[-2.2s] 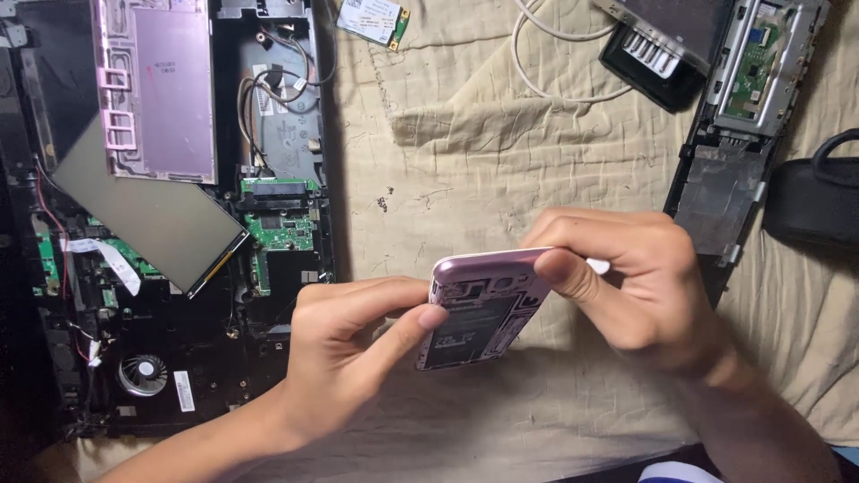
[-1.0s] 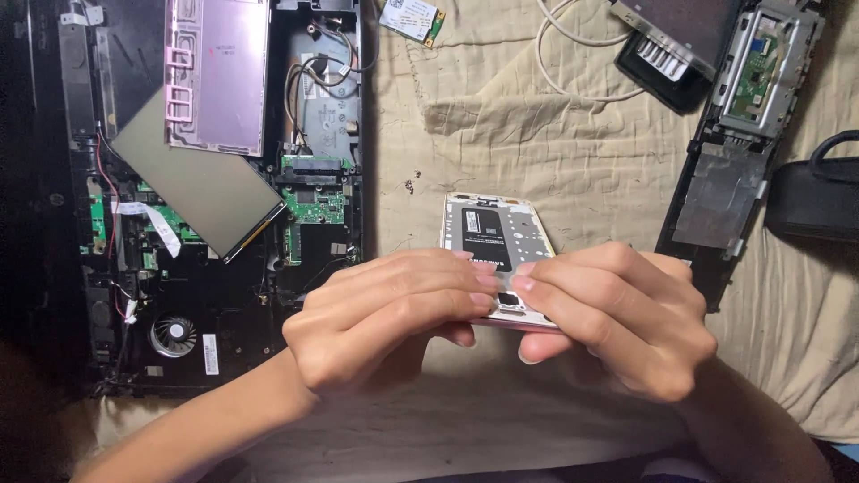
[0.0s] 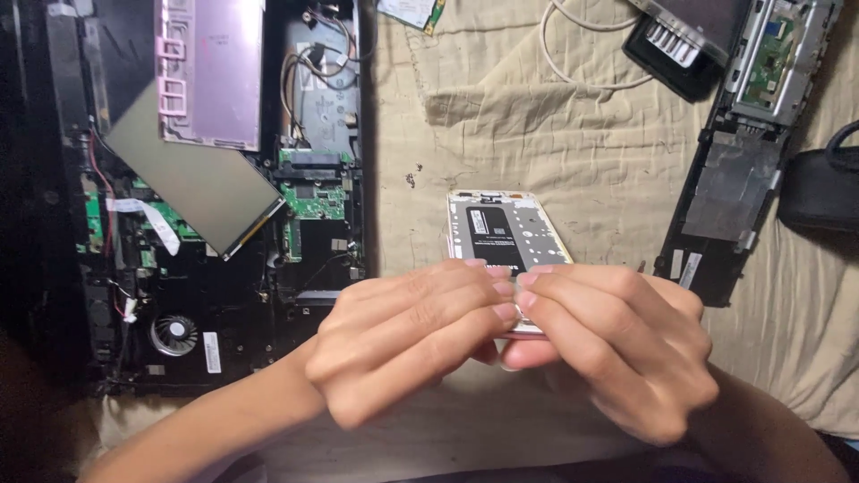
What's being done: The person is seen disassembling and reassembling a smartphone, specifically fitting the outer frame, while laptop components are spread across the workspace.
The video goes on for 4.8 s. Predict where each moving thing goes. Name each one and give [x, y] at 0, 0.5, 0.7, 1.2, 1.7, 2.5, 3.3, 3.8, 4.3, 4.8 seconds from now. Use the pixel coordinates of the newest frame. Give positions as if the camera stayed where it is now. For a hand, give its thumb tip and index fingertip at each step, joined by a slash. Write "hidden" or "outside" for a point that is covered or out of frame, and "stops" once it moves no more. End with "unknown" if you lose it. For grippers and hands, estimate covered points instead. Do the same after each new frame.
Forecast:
pink Samsung smartphone with frame: [510, 263] [508, 250] [505, 254] [495, 253] [525, 237] [482, 304] [484, 297] [485, 305] [481, 304] [465, 305]
white-handled screwdriver: hidden hidden hidden [570, 379] [655, 300] [570, 336] [585, 278] [586, 284] [578, 277] [569, 277]
left hand: [482, 353]/[507, 308] [496, 341]/[498, 302] [491, 327]/[494, 301] [447, 345]/[501, 300] [501, 310]/[517, 286] [463, 360]/[497, 229] [492, 282]/[484, 194] [500, 300]/[490, 214] [493, 280]/[499, 199] [459, 248]/[481, 194]
right hand: [504, 325]/[523, 297] [513, 319]/[507, 301] [506, 320]/[501, 298] [516, 309]/[522, 293] [553, 308]/[586, 250] [481, 389]/[499, 240] [498, 313]/[492, 219] [501, 316]/[498, 220] [500, 304]/[507, 223] [478, 315]/[477, 213]

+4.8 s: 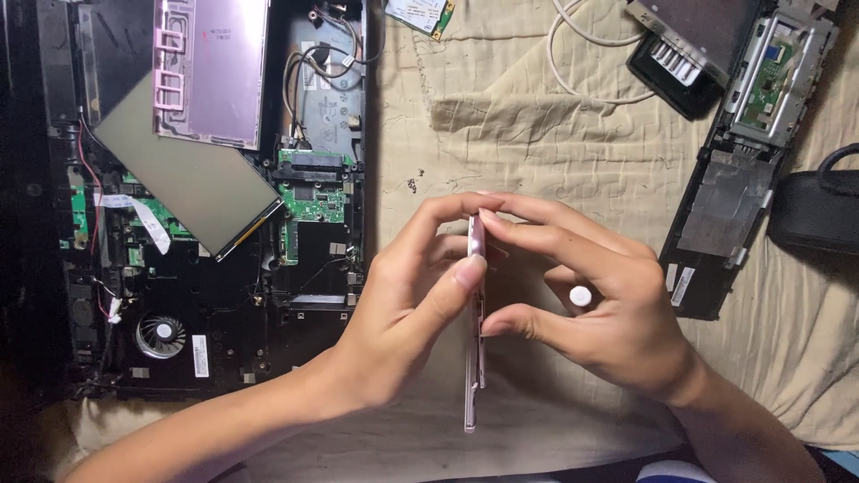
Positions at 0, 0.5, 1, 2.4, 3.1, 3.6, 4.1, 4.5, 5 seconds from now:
pink Samsung smartphone with frame: [475, 319] [466, 322] [465, 318] [463, 304] [498, 284] [505, 274] [513, 283] [519, 288] [514, 296]
white-handled screwdriver: [580, 295] [577, 295] [567, 304] [554, 315] [603, 282] [625, 263] [620, 267] [623, 272] [630, 280]
left hand: [475, 264]/[495, 209] [461, 257]/[495, 209] [458, 257]/[501, 200] [475, 241]/[496, 237] [457, 226]/[483, 207] [453, 239]/[481, 224] [451, 237]/[457, 204] [455, 240]/[468, 215] [463, 253]/[475, 238]
right hand: [487, 329]/[488, 226] [482, 320]/[484, 227] [468, 327]/[487, 220] [464, 318]/[482, 232] [514, 267]/[509, 215] [547, 237]/[543, 216] [540, 232]/[542, 204] [544, 232]/[547, 212] [551, 243]/[554, 229]

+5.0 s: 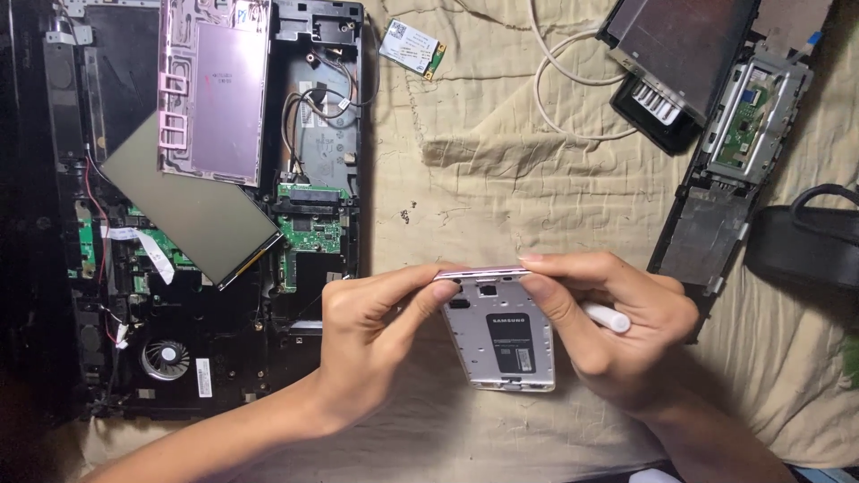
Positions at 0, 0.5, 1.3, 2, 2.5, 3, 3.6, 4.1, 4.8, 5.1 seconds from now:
pink Samsung smartphone with frame: [497, 329] [498, 358] [506, 369] [528, 340] [523, 345] [520, 363] [521, 334] [520, 327] [506, 330] [496, 317]
white-handled screwdriver: [604, 317] [606, 389] [597, 404] [629, 375] [616, 373] [634, 389] [621, 355] [621, 347] [612, 341] [609, 346]
left hand: [449, 289]/[461, 273] [450, 327]/[460, 322] [482, 361]/[491, 339] [470, 349]/[468, 309] [472, 353]/[464, 327] [475, 369]/[496, 333] [470, 337]/[475, 325] [481, 330]/[474, 321] [478, 330]/[469, 324] [478, 324]/[464, 318]
right hand: [533, 278]/[535, 265] [550, 355]/[531, 330] [541, 372]/[522, 346] [588, 365]/[555, 321] [554, 366]/[541, 324] [607, 436]/[547, 339] [552, 349]/[538, 316] [536, 335]/[543, 305] [527, 356]/[519, 313] [518, 327]/[534, 294]

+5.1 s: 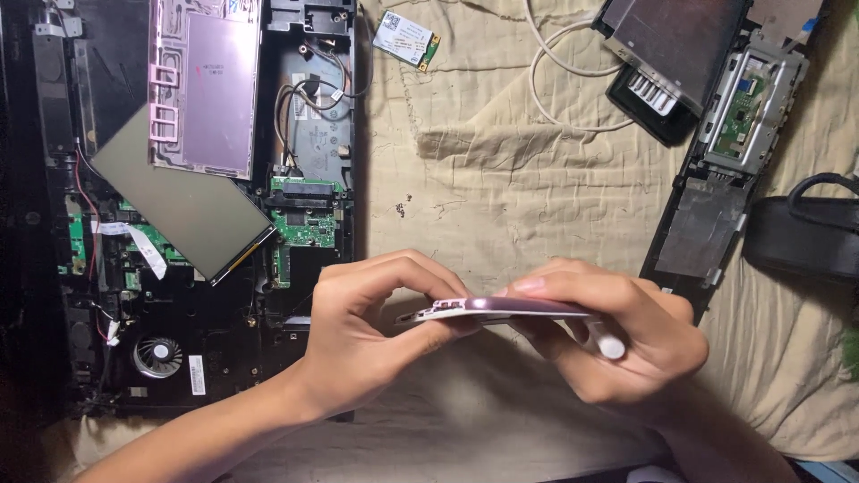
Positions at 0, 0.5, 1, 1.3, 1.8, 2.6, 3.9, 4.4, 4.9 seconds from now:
white-handled screwdriver: [605, 339] [596, 345] [595, 342] [592, 341] [592, 345] [589, 345] [598, 340] [614, 365] [612, 361]
left hand: [474, 319]/[459, 313] [465, 307]/[427, 294] [464, 302]/[447, 297] [462, 301]/[464, 297] [461, 297]/[446, 294] [458, 297]/[449, 295] [465, 296]/[454, 289] [473, 334]/[464, 311] [455, 316]/[427, 270]
right hand: [514, 322]/[530, 288] [512, 311]/[542, 275] [513, 306]/[545, 272] [512, 308]/[543, 270] [511, 310]/[543, 273] [510, 318]/[537, 274] [516, 311]/[545, 270] [525, 335]/[545, 304] [536, 323]/[552, 299]

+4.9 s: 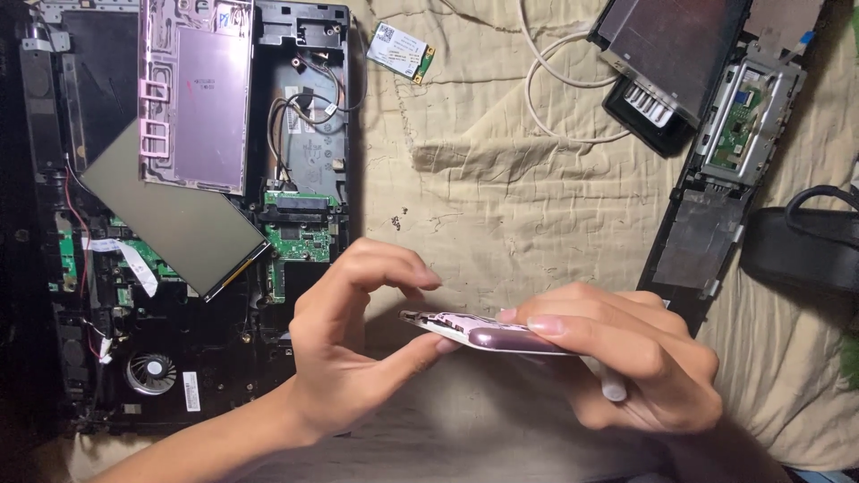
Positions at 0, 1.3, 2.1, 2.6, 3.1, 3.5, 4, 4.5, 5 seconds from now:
pink Samsung smartphone with frame: [489, 331] [485, 337] [482, 345] [470, 369] [467, 379] [468, 377] [469, 368] [466, 377] [467, 368]
white-handled screwdriver: [608, 382] [597, 389] [594, 396] hidden hidden hidden hidden hidden hidden
left hand: [449, 335]/[422, 288] [463, 326]/[456, 316] [456, 338]/[445, 333] [480, 365]/[436, 350] [479, 367]/[433, 361] [475, 366]/[432, 359] [472, 360]/[436, 354] [476, 363]/[432, 359] [463, 349]/[433, 350]
right hand: [532, 341]/[547, 319] [523, 345]/[535, 325] [534, 379]/[531, 337] [505, 389]/[507, 358] [516, 402]/[504, 368] [516, 402]/[506, 368] [511, 390]/[510, 357] [514, 402]/[506, 367] [510, 393]/[512, 360]

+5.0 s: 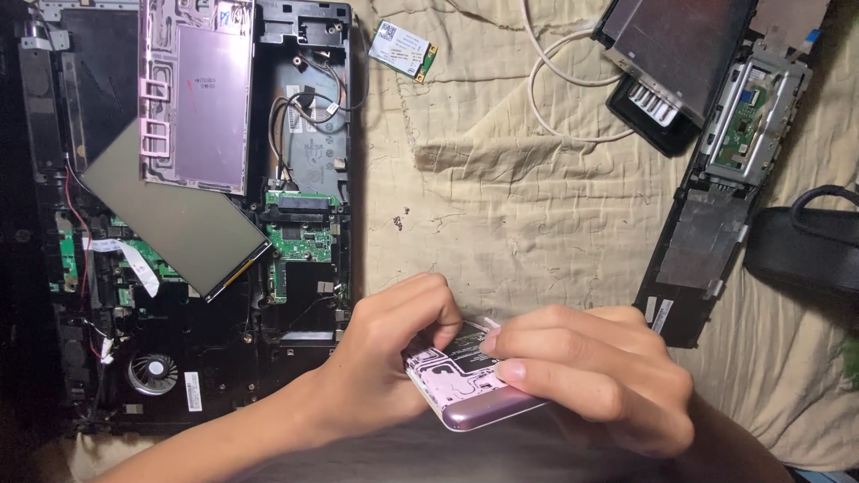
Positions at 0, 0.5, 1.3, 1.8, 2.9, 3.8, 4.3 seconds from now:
pink Samsung smartphone with frame: [470, 369] [472, 367] [473, 364] [471, 364] [470, 366] [478, 322] [489, 306]
white-handled screwdriver: hidden hidden [591, 414] [591, 414] [590, 417] [601, 350] [619, 347]
left hand: [465, 349]/[435, 351] [468, 351]/[436, 352] [464, 347]/[445, 344] [470, 350]/[437, 345] [469, 356]/[438, 348] [421, 322]/[426, 306] [444, 315]/[440, 303]
right hand: [513, 395]/[515, 362] [511, 394]/[514, 360] [545, 363]/[521, 353] [531, 370]/[519, 353] [539, 368]/[521, 354] [508, 334]/[507, 311] [531, 312]/[538, 292]

